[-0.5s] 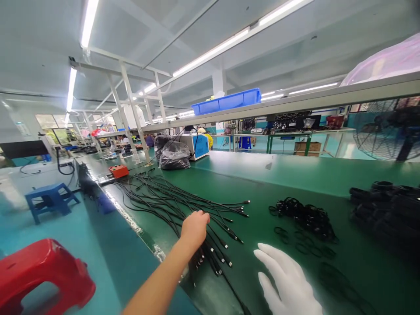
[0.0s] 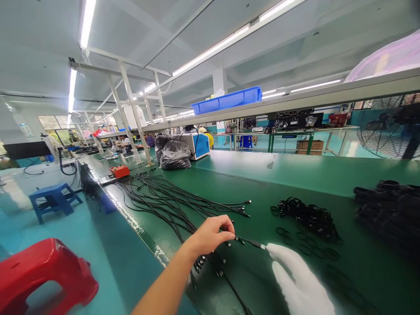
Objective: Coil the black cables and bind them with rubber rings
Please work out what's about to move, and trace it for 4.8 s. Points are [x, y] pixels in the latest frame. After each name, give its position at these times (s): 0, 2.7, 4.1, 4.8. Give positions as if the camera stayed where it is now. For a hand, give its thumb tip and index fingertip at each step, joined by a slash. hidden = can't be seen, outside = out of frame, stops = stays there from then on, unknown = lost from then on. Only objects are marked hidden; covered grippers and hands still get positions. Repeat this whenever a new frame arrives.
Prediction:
black cable: [213, 228] [337, 289] [324, 283] outside
left hand: [234, 237]/[236, 239] [299, 291]/[295, 299] [266, 273]/[271, 285] [288, 285]/[283, 287]
right hand: [273, 264]/[266, 249] [332, 273]/[299, 264] [363, 282]/[327, 271] outside

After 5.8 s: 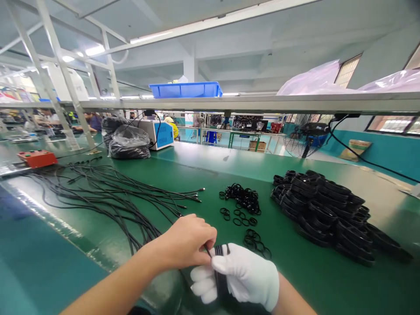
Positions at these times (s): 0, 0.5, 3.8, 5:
black cable: [221, 271] [223, 273] [218, 263] [217, 261]
left hand: [210, 264]/[207, 252] [213, 248]/[213, 254] [208, 253]/[224, 256] [204, 253]/[217, 253]

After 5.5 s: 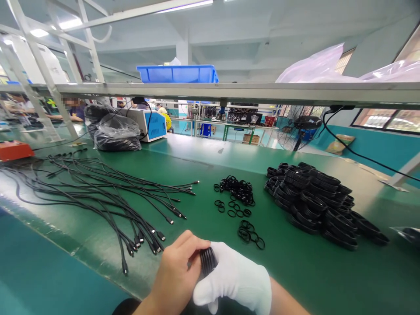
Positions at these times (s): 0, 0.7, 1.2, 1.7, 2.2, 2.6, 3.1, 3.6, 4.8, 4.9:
black cable: [208, 262] [210, 256] [216, 252] [214, 247] [213, 263] [219, 252] [244, 247] [265, 212] [236, 225] [231, 229]
black rubber ring: hidden hidden hidden hidden hidden hidden hidden [241, 232] [212, 233] [219, 236]
left hand: [196, 250]/[211, 252] [199, 245]/[211, 243] [213, 274]/[216, 256] [196, 249]/[200, 244] [198, 253]/[211, 254] [205, 245]/[213, 236] [202, 214]/[203, 215] [232, 232]/[238, 232] [213, 230]/[209, 235] [218, 233]/[212, 239]
right hand: [194, 306]/[198, 281] [196, 281]/[195, 282] [202, 251]/[205, 250] [198, 263]/[195, 256] [200, 299]/[198, 288] [205, 277]/[202, 271] [243, 242]/[220, 235] [257, 198]/[255, 199] [220, 234]/[223, 224] [220, 238]/[222, 228]

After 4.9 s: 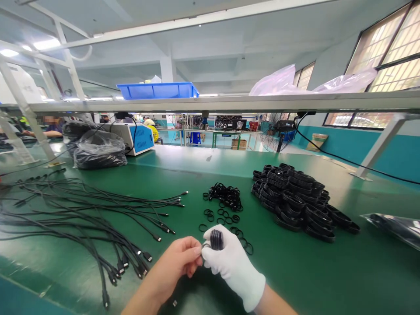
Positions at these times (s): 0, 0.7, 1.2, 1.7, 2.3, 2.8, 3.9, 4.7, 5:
black cable: [217, 240] [211, 251] [202, 265] [204, 266] [208, 250] [220, 254] [196, 251] [200, 252] [199, 262]
black rubber ring: [205, 249] [194, 274] [204, 274] [211, 288] [205, 262] [206, 257] hidden hidden hidden
left hand: [203, 246]/[199, 253] [187, 274]/[192, 276] [196, 290]/[207, 252] [208, 296]/[208, 262] [196, 273]/[201, 283] [200, 261]/[204, 257] [201, 237]/[202, 231] [188, 250]/[197, 239] [188, 252]/[202, 246]
right hand: [205, 251]/[207, 240] [204, 262]/[202, 249] [189, 297]/[203, 230] [195, 294]/[206, 224] [208, 278]/[202, 256] [221, 286]/[211, 252] [197, 250]/[191, 241] [195, 275]/[190, 247] [192, 298]/[186, 256]

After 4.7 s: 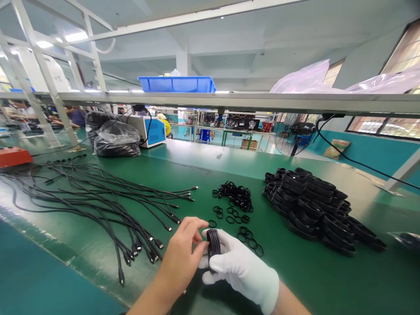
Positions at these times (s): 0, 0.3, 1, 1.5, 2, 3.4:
black cable: [213, 245] [211, 254] [209, 252] [203, 258] [203, 268] [208, 247]
left hand: [201, 241]/[210, 232] [200, 243]/[214, 239] [197, 237]/[208, 236] [193, 242]/[211, 240] [193, 246]/[212, 246] [203, 239]/[210, 228]
right hand: [210, 265]/[203, 239] [205, 287]/[198, 247] [206, 278]/[196, 242] [205, 275]/[198, 249] [211, 270]/[217, 274] [206, 255]/[198, 247]

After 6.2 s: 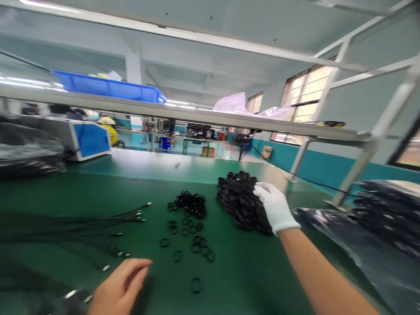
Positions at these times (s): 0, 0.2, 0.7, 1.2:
black cable: hidden hidden [44, 263] [104, 272]
right hand: [259, 187]/[257, 184] [183, 234]/[186, 220] [157, 281]/[159, 265] outside

